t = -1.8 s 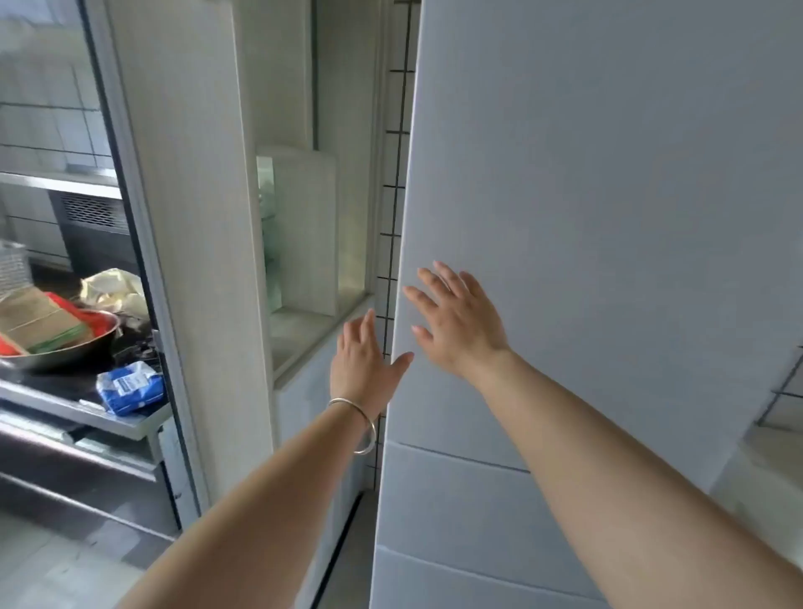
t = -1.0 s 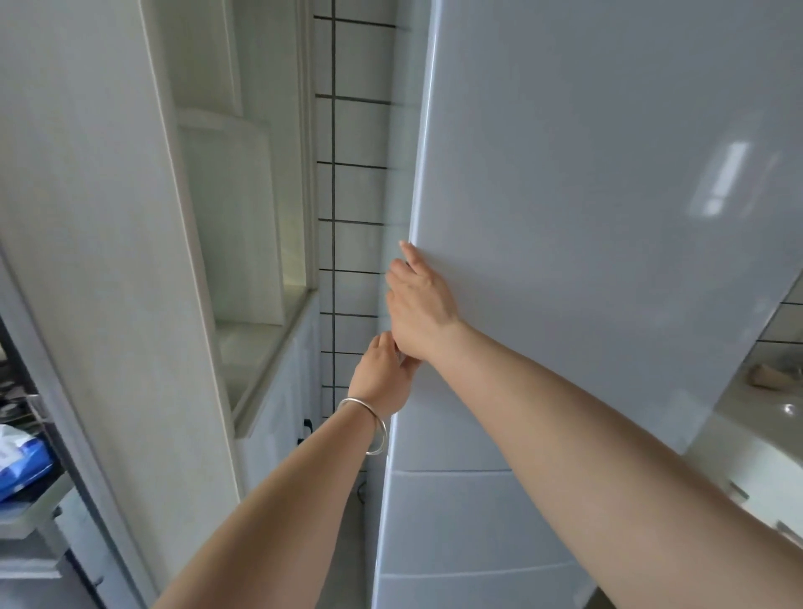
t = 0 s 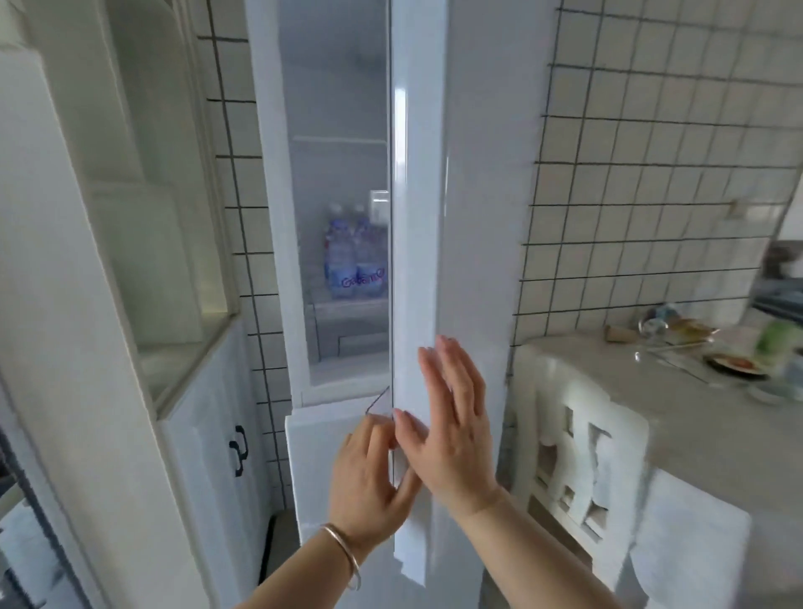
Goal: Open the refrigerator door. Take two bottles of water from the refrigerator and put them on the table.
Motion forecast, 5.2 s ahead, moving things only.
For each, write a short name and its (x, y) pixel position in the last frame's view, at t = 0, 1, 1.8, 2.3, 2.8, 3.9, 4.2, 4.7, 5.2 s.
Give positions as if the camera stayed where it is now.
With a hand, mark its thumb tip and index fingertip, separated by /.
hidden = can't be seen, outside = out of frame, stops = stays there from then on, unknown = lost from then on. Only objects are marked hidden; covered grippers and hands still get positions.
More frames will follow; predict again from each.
white upper refrigerator door: (458, 264) (641, 244) (640, 256) (712, 265) (565, 260) stops
blue-capped Ganten water bottle: (341, 261) (341, 261) (341, 261) (341, 261) (341, 261) (343, 259) (346, 252) (400, 291) (614, 422)
blue-capped Ganten water bottle: (368, 260) (368, 260) (368, 260) (368, 260) (368, 260) (372, 258) (379, 249) (437, 294) (700, 448)
left hand: (421, 450)/(409, 433) (790, 478)/outside (788, 469)/outside (620, 388)/(628, 348) (394, 301)/(393, 305) (356, 262)/(342, 255) (362, 254)/(342, 247) (413, 296)/(400, 282) (652, 431)/(620, 398)
right hand: (403, 393)/(424, 345) outside outside outside (454, 268)/(451, 270) (358, 262)/(374, 255) (364, 254)/(378, 246) (421, 291)/(444, 288) (673, 422)/(706, 428)

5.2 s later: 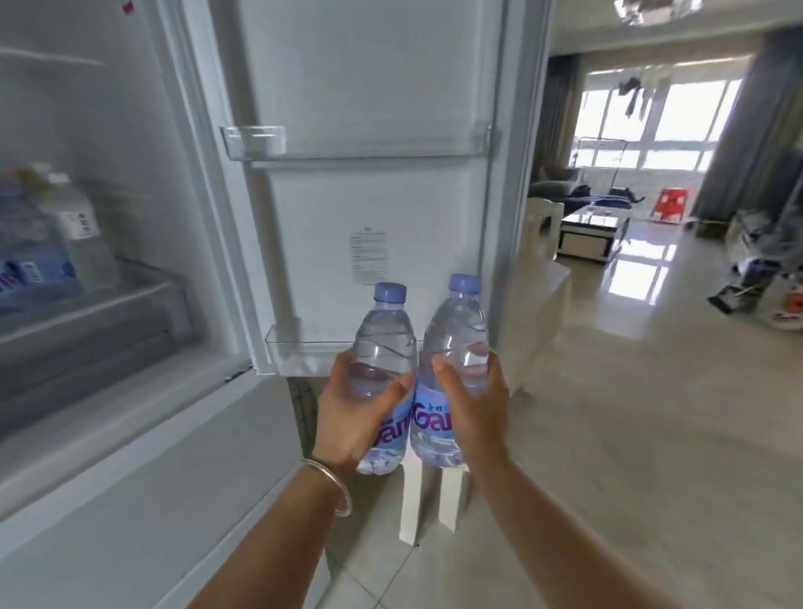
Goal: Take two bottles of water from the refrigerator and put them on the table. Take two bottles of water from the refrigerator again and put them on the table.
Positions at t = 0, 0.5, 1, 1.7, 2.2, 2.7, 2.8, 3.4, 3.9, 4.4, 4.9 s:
blue-capped Ganten water bottle: (383, 379) (636, 371) (583, 280) (502, 242) (420, 263) (347, 278) (342, 282) (333, 293) (341, 288) (341, 288) hidden
blue-capped Ganten water bottle: (450, 372) (719, 386) (636, 283) (523, 244) (437, 258) (365, 267) (359, 272) (352, 280) (359, 278) (359, 278) hidden
left hand: (415, 377)/(382, 351) (681, 359)/(619, 348) (607, 271)/(580, 270) (510, 237)/(501, 237) (427, 253)/(411, 259) (360, 277)/(341, 278) (354, 282)/(335, 282) (344, 288)/(333, 296) (385, 257)/(363, 249) (508, 273)/(500, 268) (695, 356)/(723, 366)
right hand: (427, 357)/(450, 350) (702, 366)/(708, 366) (624, 273)/(639, 273) (514, 240)/(519, 244) (431, 257)/(433, 256) (362, 273)/(361, 267) (356, 278)/(355, 272) (352, 286)/(350, 279) (395, 246)/(389, 236) (515, 255)/(486, 245) (674, 334)/(630, 328)

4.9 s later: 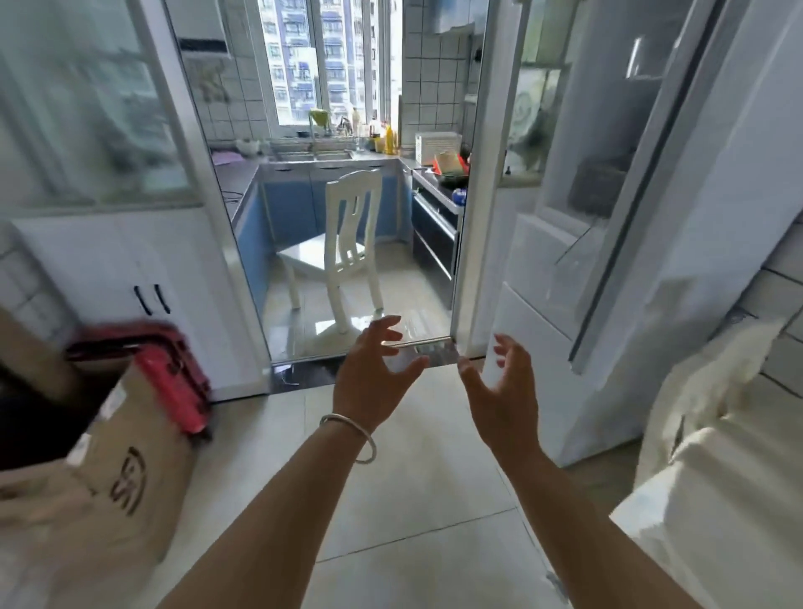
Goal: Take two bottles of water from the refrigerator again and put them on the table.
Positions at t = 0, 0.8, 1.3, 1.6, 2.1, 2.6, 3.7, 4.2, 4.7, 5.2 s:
blue-capped Ganten water bottle: hidden hidden (660, 140) (660, 140) (660, 140) (659, 142) (602, 134) (523, 193) (444, 260) (513, 365)
blue-capped Ganten water bottle: hidden hidden (676, 140) (676, 140) (676, 140) (673, 140) (615, 143) (519, 213) (408, 298) (470, 426)
left hand: (426, 358)/(399, 321) (403, 214)/(387, 192) (479, 178)/(478, 162) (534, 170)/(539, 157) (631, 132)/(629, 122) (672, 112)/(667, 113) (608, 112)/(607, 110) (527, 171)/(531, 164) (440, 233)/(451, 224) (518, 335)/(542, 328)
right hand: (457, 352)/(494, 330) (424, 200)/(450, 195) (500, 176)/(523, 175) (554, 164)/(578, 163) (644, 118)/(667, 115) (680, 106)/(703, 97) (620, 108)/(628, 116) (534, 171)/(534, 177) (427, 242)/(424, 253) (513, 358)/(512, 382)

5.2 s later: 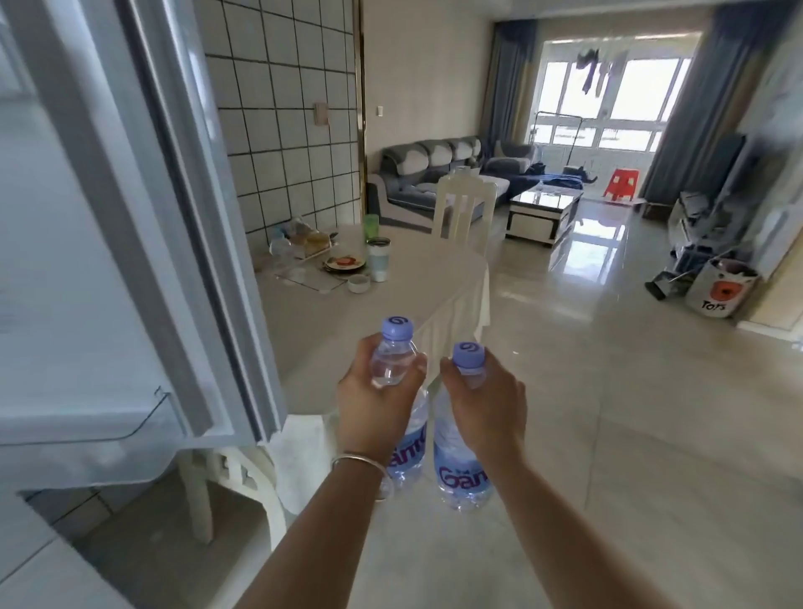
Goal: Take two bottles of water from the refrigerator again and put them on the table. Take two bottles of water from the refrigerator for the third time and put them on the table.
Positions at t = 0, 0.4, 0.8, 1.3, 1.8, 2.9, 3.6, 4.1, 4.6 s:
blue-capped Ganten water bottle: (399, 402) (384, 318) (372, 271) (327, 258) (252, 251) (242, 249) (323, 213) hidden hidden
blue-capped Ganten water bottle: (464, 427) (431, 317) (402, 272) (346, 256) (274, 240) (263, 245) (334, 211) hidden hidden
left hand: (422, 358)/(401, 344) (395, 285)/(383, 279) (375, 246)/(363, 242) (325, 240)/(311, 241) (255, 245)/(238, 248) (247, 256)/(217, 254) (325, 277)/(302, 276) (474, 424)/(479, 452) outside
right hand: (449, 354)/(459, 360) (421, 264)/(426, 271) (384, 240)/(389, 244) (327, 236)/(332, 239) (261, 230)/(266, 231) (254, 241)/(262, 232) (332, 262)/(310, 252) (459, 385)/(420, 384) outside

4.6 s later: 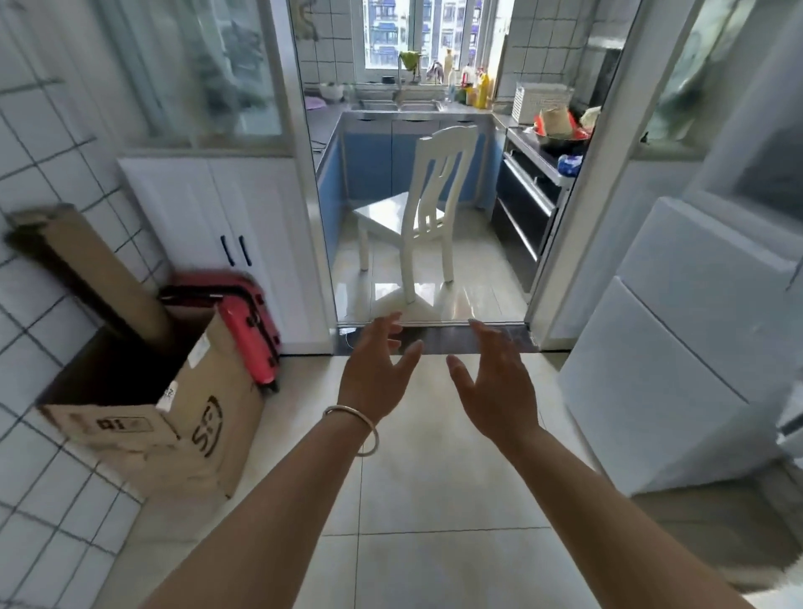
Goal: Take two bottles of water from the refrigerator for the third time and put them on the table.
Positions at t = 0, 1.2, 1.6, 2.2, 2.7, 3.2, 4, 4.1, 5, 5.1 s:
blue-capped Ganten water bottle: hidden outside outside outside outside outside (665, 229) (655, 246) outside hidden
white-capped water bottle with white label: hidden outside outside outside outside outside (626, 274) (604, 305) hidden hidden
left hand: (421, 341)/(400, 310) (721, 145)/(729, 131) outside outside outside outside (638, 242)/(672, 239) (624, 252)/(667, 264) outside unknown
right hand: (447, 356)/(471, 319) (748, 133)/(778, 127) outside outside outside outside (665, 242)/(657, 278) (648, 273)/(636, 311) unknown

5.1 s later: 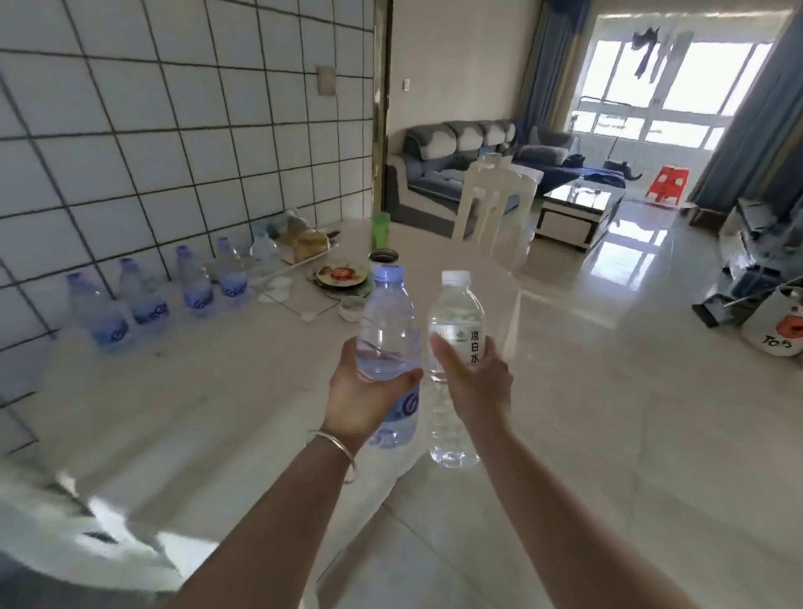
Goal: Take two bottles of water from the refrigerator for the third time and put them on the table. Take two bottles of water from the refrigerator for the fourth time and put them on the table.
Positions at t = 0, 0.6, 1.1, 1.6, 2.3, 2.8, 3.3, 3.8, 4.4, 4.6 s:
blue-capped Ganten water bottle: (389, 355) (255, 300) (113, 315) (107, 337) (114, 336) (114, 336) hidden hidden hidden hidden
white-capped water bottle with white label: (455, 369) (301, 280) (174, 282) (165, 301) (164, 306) (164, 306) hidden hidden hidden hidden
left hand: (422, 364)/(389, 351) (285, 297)/(248, 301) (149, 312)/(111, 323) (139, 337)/(90, 340) (143, 337)/(73, 334) (217, 338)/(147, 349) outside unknown
right hand: (436, 334)/(457, 346) (283, 268)/(298, 271) (158, 292)/(174, 280) (147, 308)/(164, 293) (165, 301)/(187, 281) (230, 311)/(215, 286) (383, 566)/(302, 550) unknown

